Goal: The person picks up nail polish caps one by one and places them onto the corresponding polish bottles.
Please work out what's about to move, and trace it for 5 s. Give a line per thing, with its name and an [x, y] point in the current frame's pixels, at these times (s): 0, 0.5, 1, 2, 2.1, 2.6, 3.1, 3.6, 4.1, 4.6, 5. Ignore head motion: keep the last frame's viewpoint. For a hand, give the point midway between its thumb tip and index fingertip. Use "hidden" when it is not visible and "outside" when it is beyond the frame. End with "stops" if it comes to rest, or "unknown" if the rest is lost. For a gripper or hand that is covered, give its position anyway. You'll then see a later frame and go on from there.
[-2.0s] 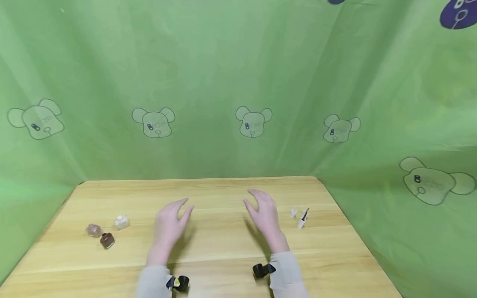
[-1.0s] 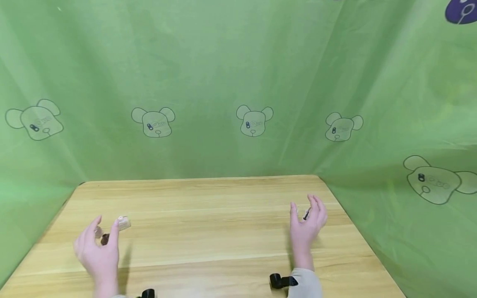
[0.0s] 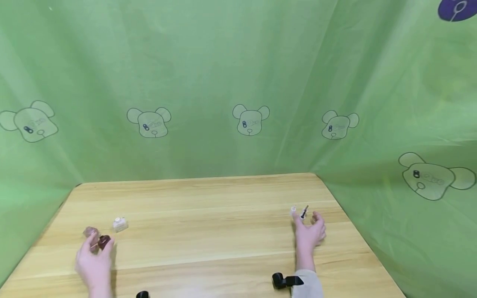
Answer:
dark red nail polish bottle: [104, 243] [101, 245] [103, 243] [141, 228] [143, 228] [157, 225] [170, 223] [177, 222] [183, 220] [192, 218] [200, 220]
white cap with dark red brush: [302, 219] [302, 219] [302, 219] [295, 216] [294, 216] [287, 214] [279, 212] [262, 213] [257, 213] [251, 208] [247, 211]
left hand: [118, 235] [120, 239] [123, 237] [159, 223] [162, 222] [176, 220] [187, 220] [195, 219] [202, 217] [211, 215] [219, 217]
right hand: [315, 212] [312, 215] [312, 216] [304, 214] [303, 214] [297, 212] [288, 209] [272, 210] [266, 209] [260, 204] [255, 208]

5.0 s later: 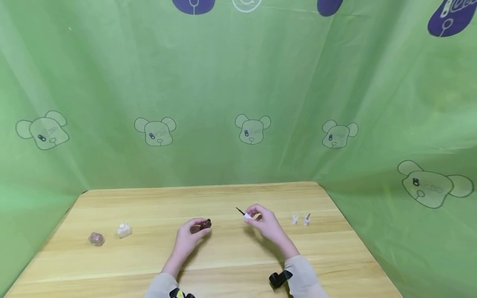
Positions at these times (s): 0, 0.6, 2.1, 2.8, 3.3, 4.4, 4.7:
dark red nail polish bottle: [203, 225] [213, 230] [215, 233] [218, 236] stops
white cap with dark red brush: [248, 217] [245, 220] [239, 226] [234, 231] [234, 231] [230, 229] [230, 229]
left hand: [221, 224] [231, 229] [233, 232] [237, 236] stops
right hand: [257, 215] [253, 219] [246, 226] [242, 232] [241, 230] stops

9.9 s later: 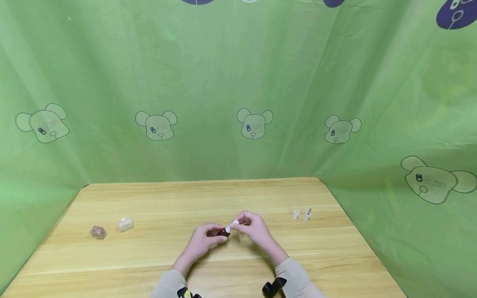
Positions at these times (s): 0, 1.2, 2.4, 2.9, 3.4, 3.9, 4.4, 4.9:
dark red nail polish bottle: [223, 233] [223, 233] [223, 232] [224, 233] [225, 234] [224, 232] [213, 223] [196, 212]
white cap with dark red brush: [232, 226] [232, 226] [232, 225] [231, 228] [232, 229] [230, 227] [219, 216] [199, 203]
left hand: [238, 232] [239, 232] [239, 231] [240, 232] [240, 233] [239, 231] [229, 222] [211, 211]
right hand: [244, 223] [245, 224] [245, 222] [247, 223] [248, 225] [248, 224] [256, 214] [272, 202]

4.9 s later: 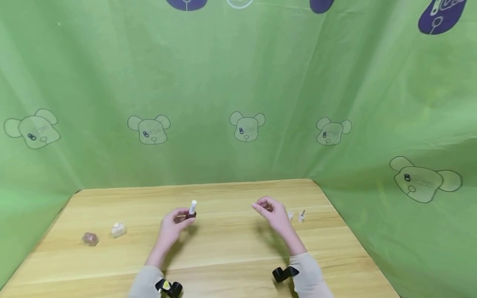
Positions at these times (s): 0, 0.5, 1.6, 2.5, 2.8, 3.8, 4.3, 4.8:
dark red nail polish bottle: [190, 216] [176, 203] [165, 199] stops
white cap with dark red brush: [193, 207] [177, 196] [164, 192] stops
left hand: [205, 214] [190, 202] [180, 198] [180, 200] [179, 198] [170, 203] [172, 208] [168, 207]
right hand: [266, 204] [289, 194] [325, 196] [318, 207] [314, 210] [310, 215] [312, 215] [316, 214]

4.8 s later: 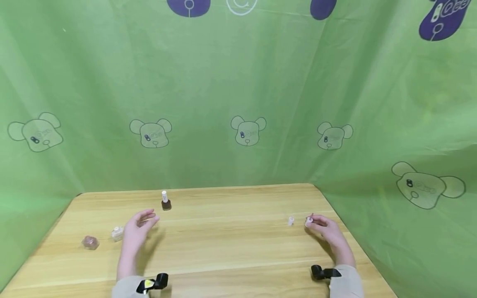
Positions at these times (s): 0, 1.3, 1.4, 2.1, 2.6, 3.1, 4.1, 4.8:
white cap with pink brush: [309, 221] [288, 209] [285, 209] [273, 213] [271, 215] [272, 214] [269, 216] [263, 217]
dusty pink nail polish bottle: [90, 243] [90, 243] [90, 243] [90, 243] [90, 241] [92, 242] [104, 236] [124, 220]
left hand: [169, 211] [108, 223] [103, 225] [100, 235] [103, 235] [107, 239] [119, 234] [139, 219]
right hand: [317, 219] [296, 210] [293, 210] [282, 214] [281, 215] [281, 215] [278, 217] [273, 217]

